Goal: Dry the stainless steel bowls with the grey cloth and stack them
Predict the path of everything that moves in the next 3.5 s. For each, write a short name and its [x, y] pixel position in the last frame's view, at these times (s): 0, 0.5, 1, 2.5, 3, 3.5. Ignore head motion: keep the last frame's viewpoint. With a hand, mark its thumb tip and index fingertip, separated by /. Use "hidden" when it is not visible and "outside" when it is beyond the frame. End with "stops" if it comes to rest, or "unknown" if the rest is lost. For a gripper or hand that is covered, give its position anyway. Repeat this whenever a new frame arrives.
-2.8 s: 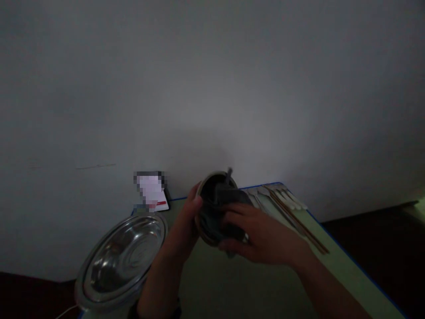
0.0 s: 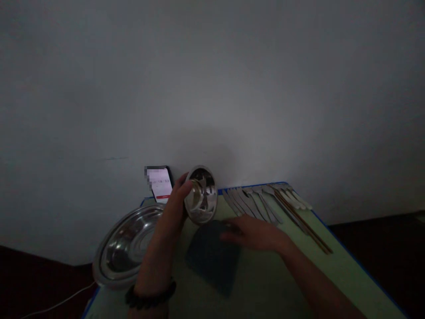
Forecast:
grey cloth: [214, 255] [223, 254] [223, 254] [224, 245] [261, 230] [225, 248]
stainless steel bowl: [201, 195] [263, 234] [364, 289] [357, 286] stops
stainless steel bowl: [133, 241] [133, 241] [133, 241] [150, 234] [202, 238] [213, 247]
left hand: [190, 180]/[193, 173] [248, 214]/[247, 224] [330, 268]/[312, 279] [154, 240]/[146, 243] [212, 276]/[214, 272] [203, 262]/[205, 242]
right hand: [221, 241]/[223, 239] [270, 213]/[270, 220] [353, 259]/[354, 266] [235, 246]/[232, 249] [274, 225]/[264, 219] [238, 257]/[237, 259]

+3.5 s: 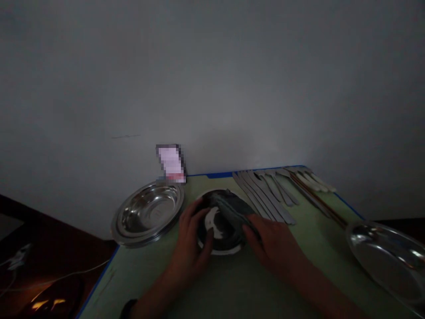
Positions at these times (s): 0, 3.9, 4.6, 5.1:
grey cloth: [230, 215] [228, 199] [222, 198] [214, 207]
stainless steel bowl: [220, 222] [227, 203] [228, 199] [222, 196]
left hand: [208, 231]/[210, 211] [204, 196]/[211, 192] [209, 198]/[212, 188] unknown
right hand: [244, 226]/[244, 230] [218, 221]/[218, 217] [227, 204]/[221, 204] [215, 224]/[201, 213]

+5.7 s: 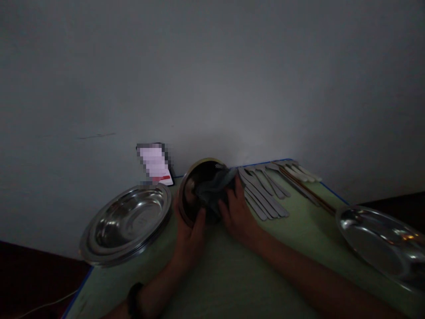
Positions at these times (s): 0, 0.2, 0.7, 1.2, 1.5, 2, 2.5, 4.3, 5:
grey cloth: [216, 189] [227, 189] [231, 189] [238, 187] [229, 193] [227, 194] [233, 189] [237, 185] [240, 186]
stainless steel bowl: [205, 193] [209, 193] [210, 198] [215, 198] [210, 192] [209, 193] [215, 193] [214, 186] [216, 192]
left hand: [203, 205]/[183, 185] [208, 214]/[194, 189] [206, 213]/[189, 190] [214, 207]/[206, 201] [215, 207]/[207, 194] [217, 210]/[218, 227] [215, 206]/[216, 205] [214, 210]/[208, 204] unknown
right hand: [220, 201]/[221, 186] [224, 200]/[238, 177] [231, 191]/[226, 186] [236, 187]/[234, 177] [228, 192]/[225, 187] [226, 192]/[223, 190] [231, 190]/[228, 186] [237, 186]/[233, 178] [237, 197]/[246, 172]

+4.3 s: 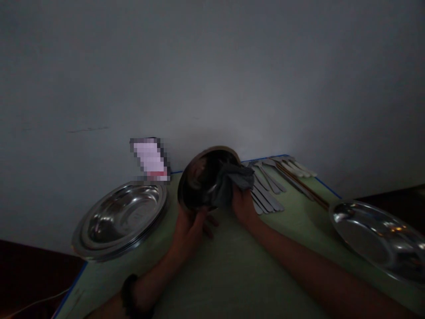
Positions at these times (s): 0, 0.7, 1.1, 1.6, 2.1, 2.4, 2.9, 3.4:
grey cloth: [232, 181] [236, 181] [240, 176] [230, 182] [226, 183] [229, 181] [236, 177] [228, 181]
stainless steel bowl: [209, 181] [211, 188] [213, 191] [208, 189] [208, 186] [209, 184] [222, 177] [208, 179]
right hand: [232, 181]/[229, 173] [232, 192]/[241, 167] [237, 184]/[239, 167] [231, 184]/[233, 171] [222, 185]/[225, 185] [226, 183]/[229, 179] [231, 179]/[232, 176] [222, 183]/[220, 184]

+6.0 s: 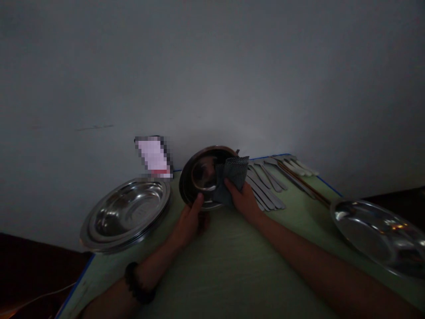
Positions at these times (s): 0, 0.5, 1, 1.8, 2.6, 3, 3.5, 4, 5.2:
stainless steel bowl: [210, 178] [209, 174] [209, 175] [208, 179] [210, 184] [207, 186] [214, 188] [207, 189] [206, 189]
left hand: [202, 191]/[207, 212] [213, 197]/[210, 193] [207, 191]/[209, 190] [200, 187]/[207, 190] [206, 195]/[207, 190] [198, 194]/[198, 189] [204, 199]/[203, 191] [204, 197]/[200, 190] [206, 200]/[202, 190]
right hand: [225, 179]/[223, 179] [223, 181]/[223, 178] [224, 181]/[223, 179] [223, 181]/[222, 180] [226, 180]/[228, 175] [226, 185]/[231, 172] [225, 180]/[227, 176] stops

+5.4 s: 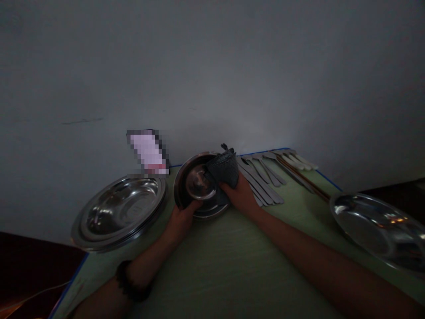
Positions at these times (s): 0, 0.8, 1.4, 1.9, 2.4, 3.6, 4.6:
grey cloth: [222, 171] [222, 171] [229, 172] [222, 176] [227, 171] [226, 179] [229, 178]
left hand: [202, 196]/[198, 187] [202, 197]/[197, 187] [204, 198]/[201, 184] [203, 200]/[196, 187] [210, 196]/[200, 184] [206, 200]/[200, 187] [210, 205]/[207, 202]
right hand: [220, 181]/[225, 170] [221, 181]/[225, 169] [224, 173]/[222, 178] [210, 185]/[215, 194] [224, 173]/[220, 176] [220, 177]/[218, 181] [226, 171]/[219, 175]

